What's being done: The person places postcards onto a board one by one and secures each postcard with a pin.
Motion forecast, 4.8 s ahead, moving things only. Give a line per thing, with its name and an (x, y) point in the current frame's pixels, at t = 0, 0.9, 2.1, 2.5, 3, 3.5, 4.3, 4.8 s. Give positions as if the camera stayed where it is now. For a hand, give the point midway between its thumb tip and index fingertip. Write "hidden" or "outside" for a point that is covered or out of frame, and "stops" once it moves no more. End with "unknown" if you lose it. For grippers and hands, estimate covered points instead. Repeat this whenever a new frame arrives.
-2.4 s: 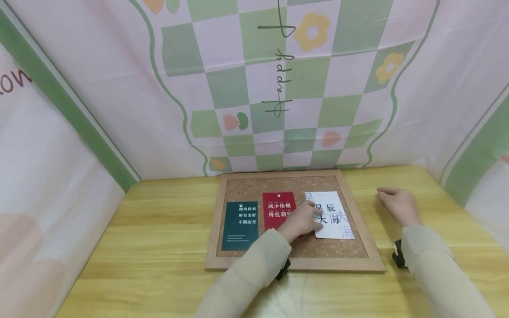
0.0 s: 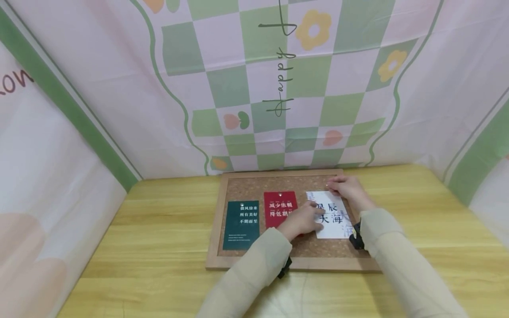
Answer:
right hand: (339, 183) (333, 189) (331, 190) stops

